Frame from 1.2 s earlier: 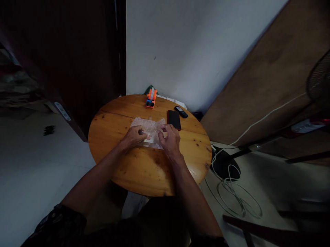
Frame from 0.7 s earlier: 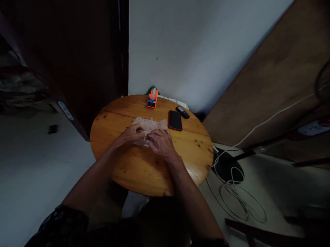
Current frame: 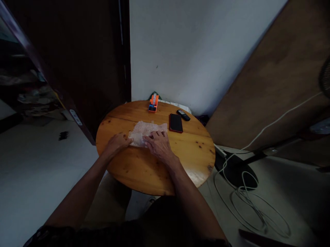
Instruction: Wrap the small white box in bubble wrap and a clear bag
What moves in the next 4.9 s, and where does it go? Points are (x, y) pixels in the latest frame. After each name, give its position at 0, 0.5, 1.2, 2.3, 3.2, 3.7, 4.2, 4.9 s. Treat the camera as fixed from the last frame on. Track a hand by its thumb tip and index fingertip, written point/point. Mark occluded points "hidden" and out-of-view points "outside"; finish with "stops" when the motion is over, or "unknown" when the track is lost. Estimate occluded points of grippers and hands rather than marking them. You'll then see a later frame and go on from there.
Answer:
left hand: (132, 139)/(127, 140) (139, 137)/(136, 138) (147, 144)/(149, 145) (149, 143)/(153, 142) (150, 140)/(152, 135) (151, 141)/(154, 132) (151, 141)/(154, 129) (150, 142)/(155, 136)
right hand: (146, 143)/(143, 138) (146, 142)/(145, 139) (158, 137)/(154, 129) (153, 135)/(155, 130) (154, 142)/(150, 129) (157, 127)/(158, 127) (151, 127)/(151, 128) (152, 126)/(157, 127)

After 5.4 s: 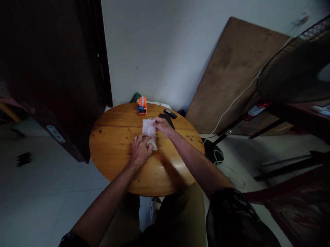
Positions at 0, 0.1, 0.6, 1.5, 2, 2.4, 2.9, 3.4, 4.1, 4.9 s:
translucent bubble wrap sheet: (150, 134) (150, 134) (150, 143) (149, 147) (150, 143) (150, 136) (150, 141) (150, 142) (148, 141) (146, 140)
left hand: (149, 145)/(152, 137) (149, 144)/(149, 135) (149, 145)/(148, 137) (149, 149)/(150, 145) (148, 143)/(148, 141) (150, 135)/(149, 133) (150, 140)/(150, 137) (150, 139)/(150, 137) (148, 136)/(147, 138) (148, 135)/(147, 137)
right hand: (148, 124)/(153, 125) (149, 126)/(154, 126) (154, 145)/(154, 145) (155, 150)/(150, 150) (152, 151)/(151, 141) (152, 136)/(152, 132) (153, 134)/(152, 137) (152, 133)/(152, 134) (151, 134)/(147, 135) (151, 140)/(146, 138)

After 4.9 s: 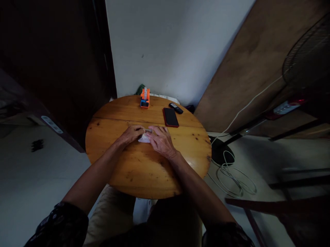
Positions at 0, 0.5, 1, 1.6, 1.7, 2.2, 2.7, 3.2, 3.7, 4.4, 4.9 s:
small white box with red logo: (145, 137) (145, 137) (147, 134) (146, 135) (145, 135) (147, 135) (147, 135) (149, 138) (146, 147) (148, 144) (148, 144)
translucent bubble wrap sheet: (145, 137) (145, 137) (147, 137) (146, 136) (144, 136) (147, 137) (146, 136) (148, 138) (149, 142) (147, 144) (149, 139)
left hand: (146, 130)/(146, 133) (147, 130)/(146, 133) (143, 127)/(142, 126) (145, 131)/(145, 127) (145, 131)/(144, 127) (142, 127)/(140, 125) (143, 130)/(141, 127) (148, 136)/(147, 126) (153, 139)/(154, 134) (149, 127)/(146, 134) (141, 121)/(138, 126)
right hand: (149, 137)/(144, 134) (151, 135)/(146, 135) (156, 131)/(156, 125) (149, 137)/(145, 133) (148, 138)/(144, 133) (159, 129)/(157, 126) (151, 136)/(151, 127) (155, 129)/(154, 131) (167, 123)/(165, 124) (145, 139)/(149, 135) (160, 127)/(160, 132)

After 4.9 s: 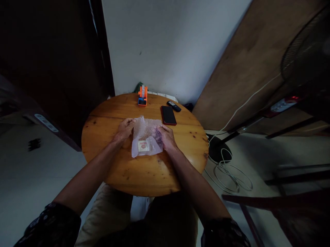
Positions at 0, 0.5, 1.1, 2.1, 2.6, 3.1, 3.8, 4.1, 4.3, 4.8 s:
small white box with red logo: (143, 146) (143, 146) (143, 146) (143, 146) (149, 145) (146, 144) (178, 140) stops
translucent bubble wrap sheet: (146, 137) (146, 133) (146, 135) (144, 143) (139, 141) (139, 142) (139, 142) (137, 137) (143, 141) (141, 142)
left hand: (138, 119)/(135, 124) (129, 126)/(127, 114) (142, 140)/(142, 137) (145, 157)/(141, 135) (144, 158)/(144, 135) unknown
right hand: (157, 125)/(157, 129) (162, 126)/(160, 127) (161, 127)/(160, 123) (160, 126)/(160, 120) (145, 149)/(140, 134) (154, 146)/(151, 139) (179, 142)/(183, 132) (139, 150)/(135, 144) (144, 143)/(146, 139) (150, 145)/(149, 135)

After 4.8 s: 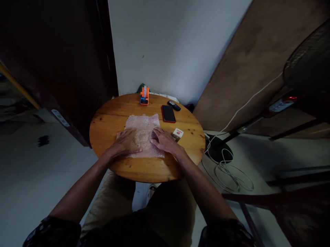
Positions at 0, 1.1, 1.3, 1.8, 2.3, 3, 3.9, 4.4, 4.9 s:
small white box with red logo: (177, 134) (150, 131) (150, 129) (145, 135) stops
translucent bubble wrap sheet: (143, 137) (142, 138) (144, 138) (144, 138) (144, 138) (145, 134) (147, 130) stops
left hand: (139, 149)/(138, 132) (157, 155)/(156, 142) (142, 148)/(144, 137) (142, 148)/(140, 131) (142, 147)/(141, 131) (134, 145)/(135, 147) (143, 130)/(140, 132) (141, 131)/(142, 128) (142, 131)/(143, 129)
right hand: (151, 141)/(150, 131) (150, 129)/(150, 121) (149, 132)/(150, 123) (146, 140)/(144, 128) (146, 140)/(144, 130) (148, 135)/(146, 127) (151, 131)/(152, 134) (152, 130)/(154, 132) (146, 138)/(142, 134)

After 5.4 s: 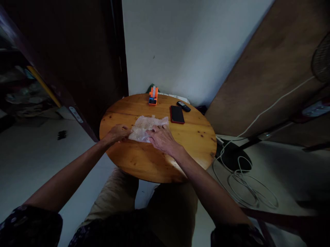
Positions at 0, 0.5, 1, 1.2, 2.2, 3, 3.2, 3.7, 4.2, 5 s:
small white box with red logo: (147, 134) (151, 135) (154, 135) (156, 135) hidden hidden hidden hidden hidden hidden
translucent bubble wrap sheet: (148, 129) (151, 129) (156, 130) (158, 130) (153, 126) (154, 125) (154, 129) (154, 128) (155, 128) (153, 126)
left hand: (133, 132)/(130, 131) (141, 131)/(137, 131) (150, 134)/(151, 136) (150, 135)/(151, 135) (154, 134)/(156, 134) (154, 135)/(154, 128) (153, 136)/(154, 125) (153, 136)/(155, 124) (153, 136)/(157, 135) (152, 135)/(157, 133)
right hand: (149, 137)/(146, 133) (149, 138)/(147, 134) (160, 135)/(157, 124) (171, 137)/(172, 135) (155, 131)/(157, 123) (149, 143)/(149, 123) (160, 133)/(161, 122) (158, 130)/(155, 122) (160, 126)/(163, 124) (155, 126)/(157, 125)

